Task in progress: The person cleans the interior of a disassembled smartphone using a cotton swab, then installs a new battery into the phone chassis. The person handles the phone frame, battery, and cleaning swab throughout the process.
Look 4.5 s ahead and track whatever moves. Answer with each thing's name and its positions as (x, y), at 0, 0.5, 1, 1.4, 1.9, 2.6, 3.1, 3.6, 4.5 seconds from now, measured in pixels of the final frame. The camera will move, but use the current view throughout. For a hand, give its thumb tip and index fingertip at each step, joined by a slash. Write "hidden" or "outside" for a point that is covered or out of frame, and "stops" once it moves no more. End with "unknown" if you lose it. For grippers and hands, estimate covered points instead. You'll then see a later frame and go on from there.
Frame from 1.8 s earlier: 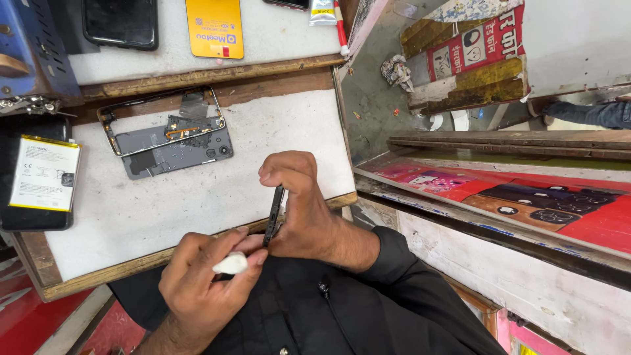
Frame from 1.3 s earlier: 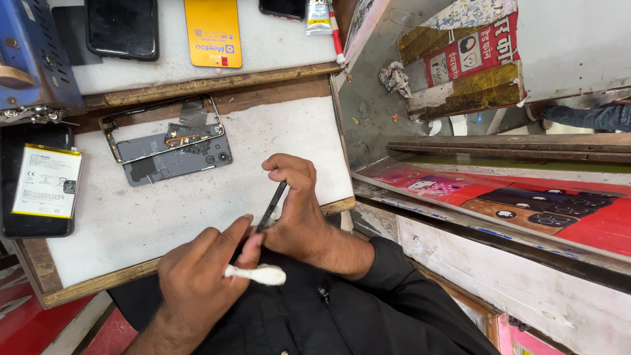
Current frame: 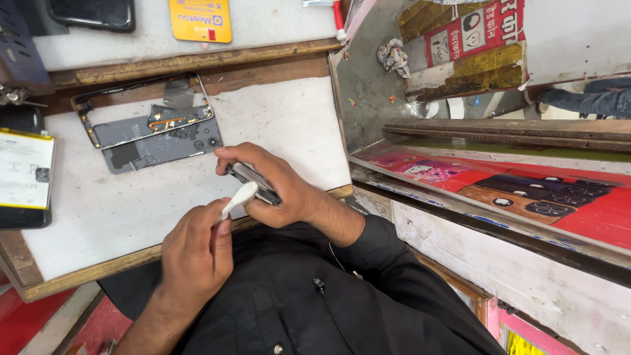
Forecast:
white cleaning brush: (237, 199) (232, 185) (233, 184) (230, 178) (236, 188) (231, 171) (234, 172) (234, 177) (242, 173)
black smartphone chassis: (255, 184) (245, 184) (246, 180) (242, 179) (240, 173) (243, 179) (243, 177) (244, 180) (248, 186)
left hand: (225, 219)/(219, 202) (224, 207)/(217, 193) (222, 210)/(216, 194) (212, 214)/(212, 184) (215, 216)/(215, 191) (211, 209)/(223, 175) (211, 213)/(229, 179) (210, 212)/(230, 178) (232, 205)/(234, 175)
right hand: (253, 197)/(222, 152) (241, 194)/(211, 145) (239, 191)/(211, 141) (237, 189)/(210, 131) (234, 195)/(217, 130) (238, 191)/(215, 133) (231, 191)/(212, 132) (231, 192)/(214, 134) (246, 195)/(219, 140)

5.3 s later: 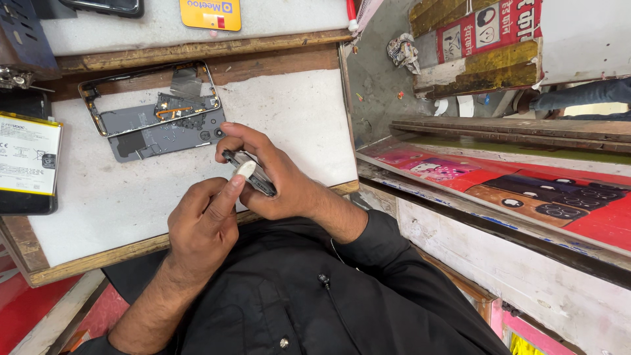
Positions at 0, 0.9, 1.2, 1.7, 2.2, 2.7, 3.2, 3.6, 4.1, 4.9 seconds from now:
white cleaning brush: (244, 172) (249, 168) (260, 192) (242, 164) (241, 166) (250, 171) (242, 165) (249, 174) (175, 206) (210, 229)
black smartphone chassis: (252, 174) (254, 172) (248, 171) (251, 176) (252, 174) (251, 175) (250, 173) (254, 180) (266, 204) (283, 211)
left hand: (226, 195)/(240, 176) (223, 201)/(245, 171) (236, 213)/(241, 179) (233, 197)/(233, 167) (229, 195)/(235, 171) (224, 207)/(244, 173) (217, 204)/(243, 176) (229, 211)/(245, 177) (184, 231)/(163, 201) (209, 247)/(197, 233)
right hand: (242, 188)/(226, 127) (235, 181)/(229, 124) (237, 183)/(228, 128) (245, 187)/(225, 128) (245, 187)/(228, 123) (232, 186)/(228, 128) (231, 193)/(228, 122) (236, 186)/(228, 125) (251, 210)/(242, 173) (263, 211)/(233, 197)

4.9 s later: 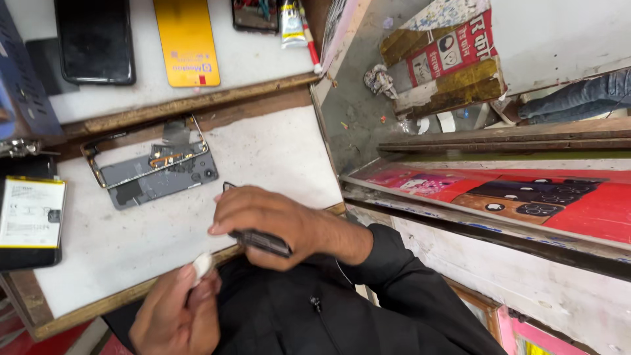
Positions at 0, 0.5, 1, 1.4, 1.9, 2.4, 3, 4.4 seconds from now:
white cleaning brush: (201, 267) (236, 218) (231, 207) (230, 204) (233, 203) (241, 202) (208, 250) (223, 214)
black smartphone chassis: (260, 241) (244, 221) (238, 212) (236, 209) (238, 208) (238, 204) (246, 219) (236, 206)
left hand: (202, 284)/(189, 272) (230, 241)/(229, 219) (222, 230)/(227, 208) (217, 228)/(226, 204) (218, 226)/(230, 202) (226, 233)/(233, 209) (209, 256)/(201, 242) (226, 227)/(214, 209)
right hand: (245, 243)/(212, 233) (240, 230)/(206, 200) (232, 224)/(201, 189) (227, 223)/(199, 187) (226, 222)/(201, 185) (229, 217)/(203, 185) (241, 221)/(214, 205) (228, 221)/(205, 184)

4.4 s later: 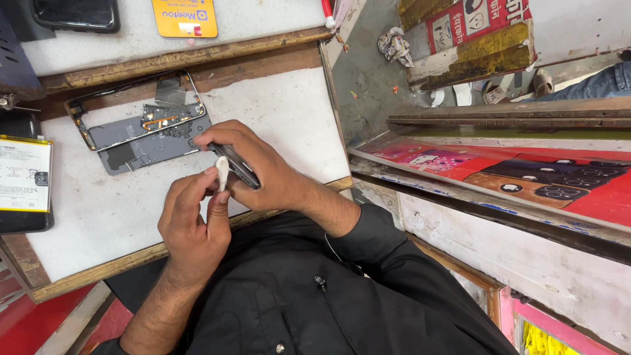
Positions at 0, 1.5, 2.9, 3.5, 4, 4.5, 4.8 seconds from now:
white cleaning brush: (222, 175) (219, 170) (217, 164) (223, 161) (229, 164) (235, 166) (237, 168)
left hand: (225, 188)/(211, 168) (223, 192)/(212, 169) (220, 185)/(211, 162) (217, 185)/(221, 168) (216, 192)/(225, 166) (219, 195)/(231, 171) (220, 193)/(230, 169)
right hand: (228, 183)/(202, 139) (207, 191)/(196, 137) (223, 183)/(197, 139) (227, 185)/(196, 138) stops

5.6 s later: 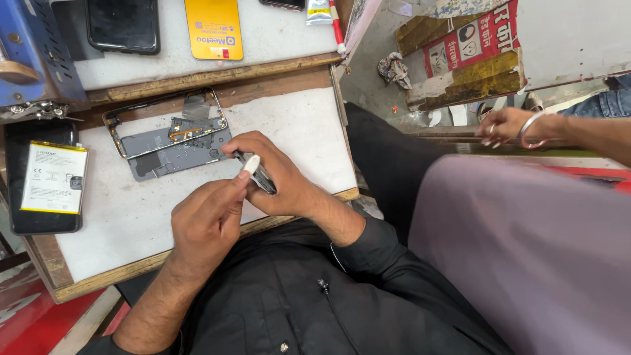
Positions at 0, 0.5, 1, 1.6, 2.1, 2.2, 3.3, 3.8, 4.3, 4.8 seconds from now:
white cleaning brush: (249, 166) (249, 169) (242, 168) (252, 168) (249, 169) (247, 169) (257, 180) (236, 195) (242, 200) (230, 196)
black smartphone chassis: (257, 174) (257, 177) (255, 176) (259, 178) (259, 176) (257, 176) (260, 182) (252, 184) (248, 192) (245, 194)
left hand: (242, 189)/(245, 172) (235, 195)/(246, 175) (237, 193)/(233, 169) (244, 188)/(246, 171) (244, 188)/(243, 176) (243, 189)/(241, 175) (245, 209)/(252, 189) (232, 209)/(232, 190) (225, 224)/(237, 202) (231, 206)/(224, 188)
right hand: (245, 186)/(228, 148) (243, 185)/(226, 148) (240, 187)/(228, 149) (249, 186)/(229, 153) (249, 186)/(227, 150) (252, 187)/(226, 151) (244, 186)/(227, 159) (252, 198)/(224, 168) (238, 199)/(218, 173) (236, 203)/(214, 171)

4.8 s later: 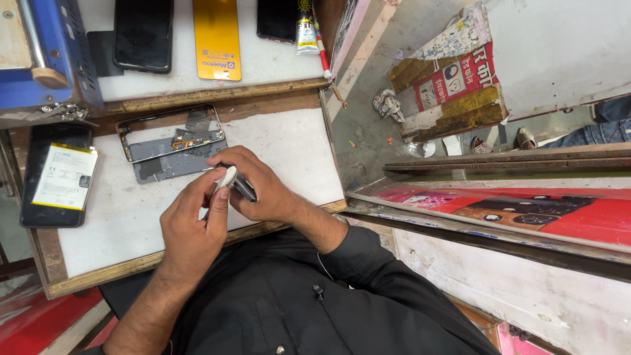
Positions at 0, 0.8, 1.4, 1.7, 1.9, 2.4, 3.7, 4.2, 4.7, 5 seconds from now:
white cleaning brush: (226, 179) (239, 169) (244, 169) (247, 167) (250, 165) (249, 163) (241, 166) (239, 164) (241, 166) (241, 161)
black smartphone chassis: (241, 183) (250, 173) stops
left hand: (226, 189)/(221, 172) (235, 181)/(231, 168) (233, 178)/(235, 167) (235, 179)/(241, 166) (234, 181)/(246, 165) (234, 182)/(247, 164) (238, 172)/(236, 155) stops
right hand: (231, 193)/(213, 159) (239, 184)/(222, 148) (247, 185)/(223, 147) (246, 184)/(223, 146) (243, 183)/(224, 147) (236, 180)/(224, 144) (240, 180)/(224, 145) (240, 181)/(223, 146) (239, 182)/(223, 147) (234, 184)/(223, 149)

